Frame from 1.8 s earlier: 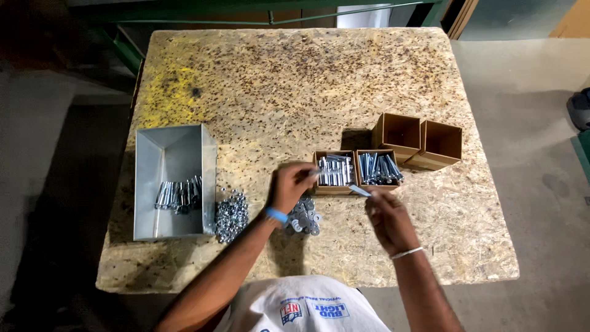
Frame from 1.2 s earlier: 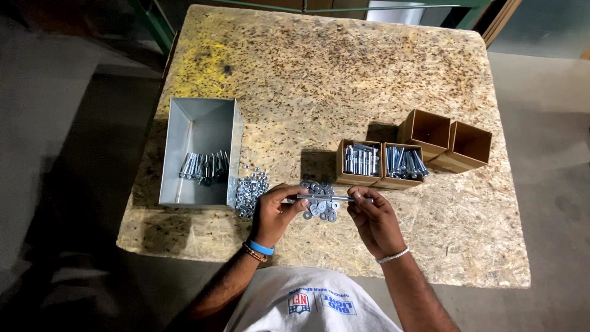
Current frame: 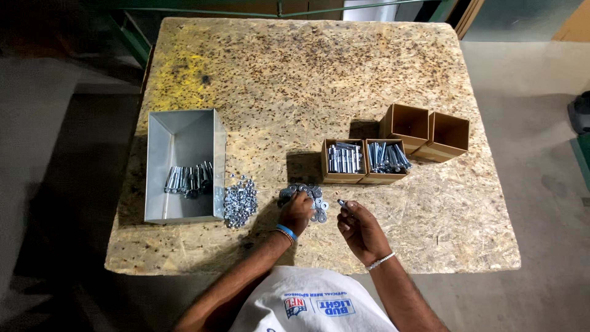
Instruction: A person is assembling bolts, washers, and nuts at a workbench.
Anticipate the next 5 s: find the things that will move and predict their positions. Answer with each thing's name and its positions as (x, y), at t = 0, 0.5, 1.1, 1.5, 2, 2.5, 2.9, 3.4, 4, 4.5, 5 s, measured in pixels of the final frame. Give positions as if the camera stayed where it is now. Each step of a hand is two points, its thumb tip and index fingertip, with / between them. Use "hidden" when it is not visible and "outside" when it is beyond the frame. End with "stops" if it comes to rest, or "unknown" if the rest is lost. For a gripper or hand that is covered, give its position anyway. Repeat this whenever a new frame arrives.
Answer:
steel bolt: (345, 206) (325, 206) (318, 206) (325, 207) (321, 207) (319, 212) (320, 211) (324, 209) (323, 208) (312, 211) (268, 221)
metal anchor sleeve: (347, 207) (328, 210) (319, 209) (326, 211) (323, 212) (323, 212) (326, 213) (330, 210) (327, 209) (318, 212) (272, 220)
flat metal washer: (302, 194) (320, 203) (319, 203) (326, 204) (322, 205) (308, 210) (310, 209) (314, 206) (312, 205) (303, 210) (269, 221)
small hex nut: hidden hidden hidden (251, 184) (267, 198) (299, 210) (301, 208) (308, 206) (307, 205) (298, 209) (266, 221)
left hand: (315, 210)/(310, 207) (318, 203)/(316, 203) (254, 199)/(253, 199) (258, 195)/(256, 192) (272, 201)/(268, 202) (303, 216)/(303, 203) (305, 213)/(304, 205) (301, 211)/(310, 203) (290, 214)/(304, 203) (290, 209)/(283, 213) (268, 229)/(269, 219)
right hand: (346, 205)/(347, 207) (327, 206)/(328, 207) (324, 203)/(323, 206) (330, 206)/(331, 210) (328, 206)/(330, 209) (313, 212)/(315, 214) (315, 211)/(317, 214) (319, 206)/(320, 209) (316, 207)/(315, 208) (307, 211)/(307, 213) (273, 216)/(276, 214)

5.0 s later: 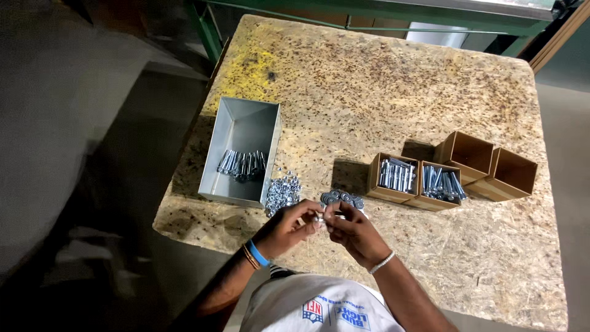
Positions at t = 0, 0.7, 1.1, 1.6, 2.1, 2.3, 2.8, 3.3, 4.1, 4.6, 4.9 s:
steel bolt: (324, 218) (230, 157) (229, 157) (229, 157) hidden hidden hidden hidden hidden hidden hidden
metal anchor sleeve: (328, 218) (231, 155) (231, 156) (231, 156) hidden hidden hidden hidden hidden hidden hidden
steel bolt: hidden hidden hidden (448, 181) (466, 191) (447, 204) (397, 206) (379, 212) (367, 215) (370, 218) (363, 214)
metal anchor sleeve: hidden hidden hidden hidden (393, 171) (401, 175) (360, 197) (347, 204) (368, 218) (371, 222) (364, 218)
left hand: (319, 226)/(320, 217) (242, 177)/(241, 171) (267, 166)/(265, 168) (364, 187)/(362, 182) (394, 185)/(396, 166) (400, 184)/(410, 172) (367, 200)/(372, 191) (355, 207)/(361, 201) (362, 204)/(359, 194) (331, 215)/(326, 211) (341, 205)/(340, 204)
right hand: (324, 215)/(326, 214) (426, 192)/(431, 193) (429, 192)/(433, 192) (432, 189)/(435, 192) (478, 202)/(476, 207) (456, 217)/(458, 221) (416, 211)/(414, 218) (402, 215)/(402, 220) (376, 212)/(361, 209) (376, 217)/(369, 213) (363, 215)/(357, 213)

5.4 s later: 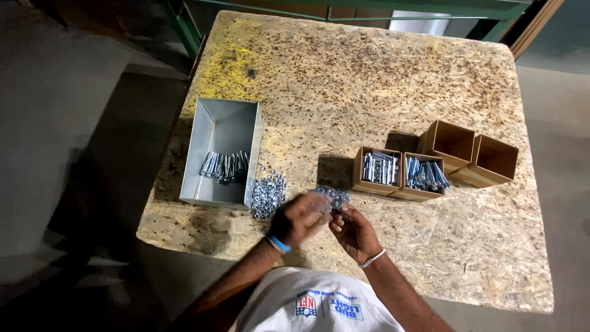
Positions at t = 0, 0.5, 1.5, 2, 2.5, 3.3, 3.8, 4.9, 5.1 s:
steel bolt: (338, 210) (349, 207) (347, 207) (347, 210) (347, 206) (340, 203) (308, 213) (208, 161) (208, 161)
metal anchor sleeve: (341, 215) (353, 212) (352, 209) (352, 212) (352, 208) (346, 205) (313, 212) (209, 158) (209, 158)
flat metal washer: (336, 205) (348, 204) (338, 205) (339, 207) (337, 203) (332, 201) (302, 214) hidden hidden
small hex nut: hidden (264, 157) (332, 203) (332, 206) (330, 201) (328, 200) (298, 215) hidden hidden
left hand: (322, 206)/(323, 198) (270, 165)/(271, 164) (332, 204)/(335, 196) (335, 205)/(332, 202) (327, 203)/(333, 196) (319, 198)/(318, 201) (296, 216)/(300, 207) (250, 163)/(258, 163) (305, 171)/(311, 168)
right hand: (341, 208)/(339, 208) (353, 209)/(352, 210) (340, 209)/(340, 205) (341, 211)/(339, 207) (340, 207)/(338, 203) (332, 205)/(330, 202) (307, 215)/(308, 206) (419, 185)/(424, 171) (420, 183)/(418, 172)

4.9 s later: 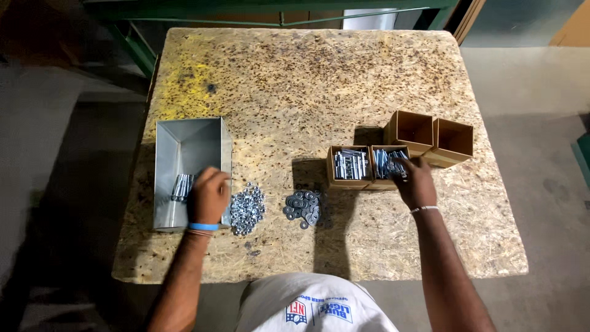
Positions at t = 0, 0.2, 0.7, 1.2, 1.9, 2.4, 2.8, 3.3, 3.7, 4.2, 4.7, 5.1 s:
steel bolt: hidden (394, 163) (422, 168) (379, 190) (334, 207) (323, 221) (337, 210) (343, 222) (330, 220) (320, 218) (333, 208) (332, 207)
metal anchor sleeve: hidden hidden (349, 161) (345, 172) (304, 219) (309, 222) (339, 213) (348, 226) (333, 223) (324, 222) (336, 213) (336, 213)
flat metal washer: hidden hidden hidden hidden hidden hidden hidden (300, 213) (301, 218) (311, 212) (329, 203) (328, 202)
left hand: (223, 182)/(231, 180) (279, 181)/(284, 177) (359, 179)/(351, 156) (346, 182)/(347, 164) (308, 218)/(315, 209) (314, 224)/(321, 212) (308, 215)/(304, 214) (305, 225)/(301, 218) (304, 221)/(303, 221) (310, 215)/(314, 211) (267, 214)/(260, 213) (266, 211)/(261, 212)
right hand: (391, 176)/(393, 162) (392, 174)/(388, 164) (438, 170)/(436, 172) (398, 192)/(385, 187) (351, 194)/(339, 202) (335, 213)/(321, 216) (340, 214)/(328, 207) (342, 216)/(337, 214) (328, 218)/(330, 218) (316, 212)/(317, 214) (334, 207)/(336, 208) (332, 206)/(334, 208)

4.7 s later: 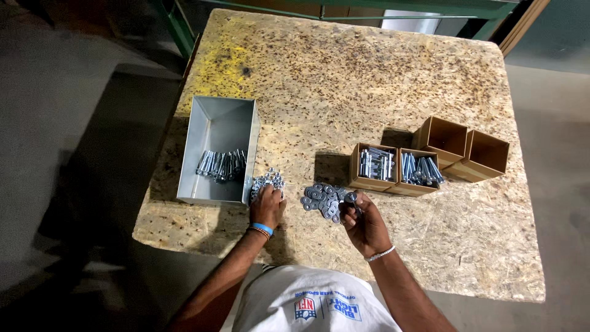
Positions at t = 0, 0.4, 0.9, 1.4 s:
steel bolt: (354, 203) (353, 202) (339, 199) (342, 198)
metal anchor sleeve: (357, 208) (357, 209) (344, 201) (347, 201)
flat metal washer: (350, 197) (349, 197) (334, 197) (336, 196)
small hex nut: hidden (272, 182) (325, 195) (331, 195)
left hand: (285, 202)/(278, 200) (284, 199)/(278, 198) (323, 198)/(328, 188) (327, 194)/(332, 190)
right hand: (355, 203)/(356, 204) (354, 201)/(356, 203) (338, 203)/(338, 199) (336, 201)/(338, 200)

